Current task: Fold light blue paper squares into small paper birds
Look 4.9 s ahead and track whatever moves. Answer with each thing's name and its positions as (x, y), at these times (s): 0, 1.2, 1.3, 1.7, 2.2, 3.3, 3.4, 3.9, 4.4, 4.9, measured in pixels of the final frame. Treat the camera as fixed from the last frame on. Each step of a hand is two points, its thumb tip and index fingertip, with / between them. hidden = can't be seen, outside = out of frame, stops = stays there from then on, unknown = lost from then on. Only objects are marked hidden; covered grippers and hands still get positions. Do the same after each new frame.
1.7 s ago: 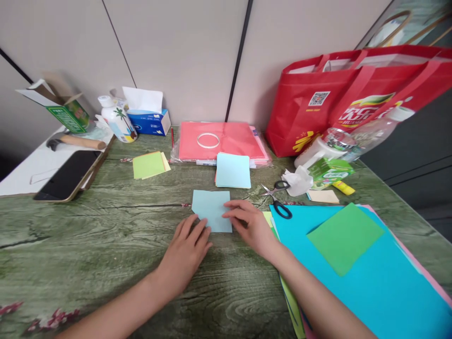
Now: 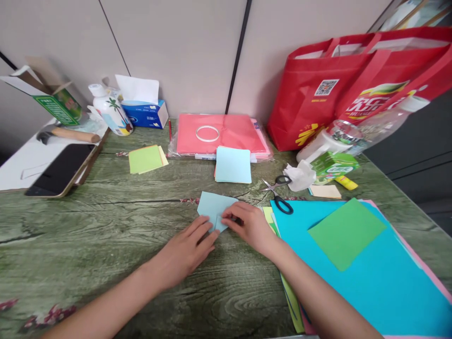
right hand: (223, 221)/(223, 221) (223, 231)/(216, 224) (223, 231)/(216, 223) (222, 231)/(216, 224) (222, 231)/(216, 225) (223, 227)/(217, 225) stops

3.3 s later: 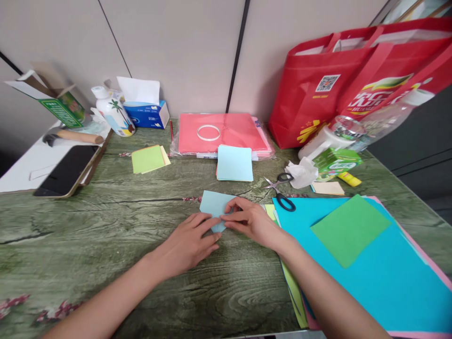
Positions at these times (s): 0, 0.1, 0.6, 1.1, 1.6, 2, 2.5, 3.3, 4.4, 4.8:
left hand: (217, 245)/(220, 238) (217, 245)/(220, 238) (219, 247)/(220, 238) (218, 248)/(222, 239) (218, 249)/(221, 238) (218, 248)/(225, 236) (219, 244)/(223, 237) (216, 245)/(218, 236) (211, 238)/(213, 236) (213, 242)/(219, 234)
right hand: (225, 224)/(219, 222) (225, 224)/(219, 222) (226, 221)/(226, 222) (226, 221)/(226, 222) (225, 223)/(226, 223) (224, 226)/(226, 224) (233, 219)/(234, 221) (239, 206)/(235, 202) (224, 223)/(224, 223) (222, 218)/(224, 217)

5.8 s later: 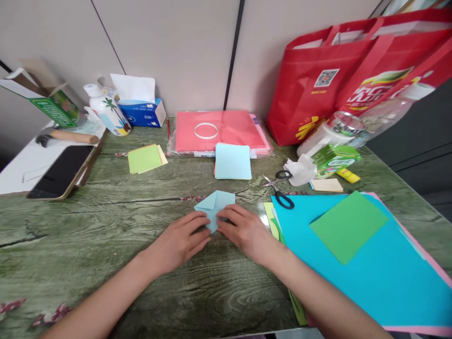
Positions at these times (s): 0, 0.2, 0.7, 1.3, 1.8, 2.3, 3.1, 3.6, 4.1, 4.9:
left hand: (207, 238)/(212, 236) (207, 238)/(212, 235) (208, 238)/(214, 235) (208, 238)/(212, 237) (209, 240)/(205, 243) (213, 242)/(206, 244) (212, 242)/(205, 243) (212, 244)/(208, 242) (196, 224)/(206, 222) (204, 227)/(209, 224)
right hand: (220, 228)/(216, 229) (216, 228)/(216, 227) (216, 227)/(215, 225) (216, 227)/(215, 225) (218, 227)/(216, 228) (218, 223)/(218, 222) (229, 212)/(230, 213) (234, 206)/(234, 206) (237, 208)/(223, 202) (219, 218)/(217, 211)

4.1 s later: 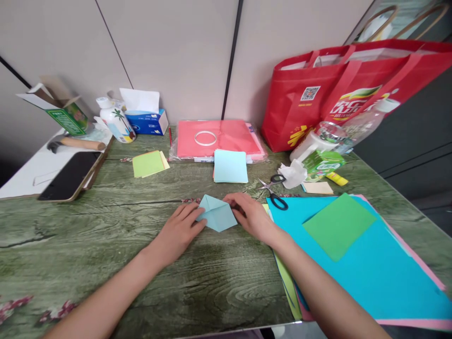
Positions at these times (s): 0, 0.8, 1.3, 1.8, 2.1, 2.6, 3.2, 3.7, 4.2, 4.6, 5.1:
left hand: (197, 224)/(206, 222) (204, 226)/(209, 224) (205, 229)/(213, 221) (208, 232)/(216, 222) (208, 233)/(215, 222) (208, 233)/(215, 224) (208, 235)/(217, 227) (214, 243)/(218, 232) stops
right hand: (235, 209)/(222, 203) (219, 218)/(216, 212) (219, 219)/(218, 221) (223, 215)/(219, 216) (224, 214)/(218, 209) (218, 220)/(213, 212) (221, 217)/(213, 208) (221, 214)/(212, 205) stops

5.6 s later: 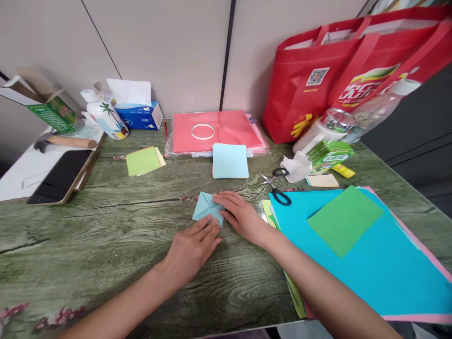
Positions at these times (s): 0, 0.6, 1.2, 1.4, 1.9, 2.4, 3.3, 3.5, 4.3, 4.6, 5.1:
right hand: (221, 211)/(210, 201) (222, 215)/(217, 210) (219, 209)/(215, 211) (219, 209)/(215, 210) (220, 206)/(216, 212) (219, 206)/(216, 210) (220, 206)/(216, 209) (219, 206)/(216, 209) (219, 206)/(216, 209) (218, 206)/(216, 208) (222, 212)/(225, 205)

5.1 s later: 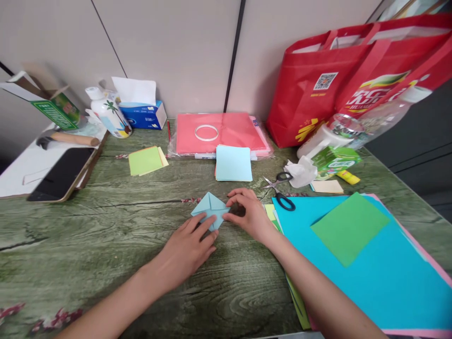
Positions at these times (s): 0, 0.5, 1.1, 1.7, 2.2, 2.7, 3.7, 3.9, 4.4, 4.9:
light blue origami paper square: (211, 209) (211, 209) (210, 209) (209, 210) (208, 210) (210, 208) (209, 211) (211, 211) (214, 221) (214, 220)
left hand: (212, 245)/(217, 234) (213, 245)/(217, 235) (213, 246)/(218, 235) (213, 251)/(218, 235) (216, 253)/(218, 245) (197, 215)/(199, 218) (192, 211)/(195, 207) (195, 216)/(204, 212) (209, 232)/(214, 220) (208, 230)/(214, 219)
right hand: (225, 215)/(227, 209) (232, 206)/(230, 206) (223, 216)/(224, 217) (224, 217)/(221, 217) (223, 228)/(205, 229) (222, 230)/(201, 224) (229, 225)/(213, 226) (237, 212)/(220, 208) (229, 215)/(212, 206) (230, 213)/(224, 216)

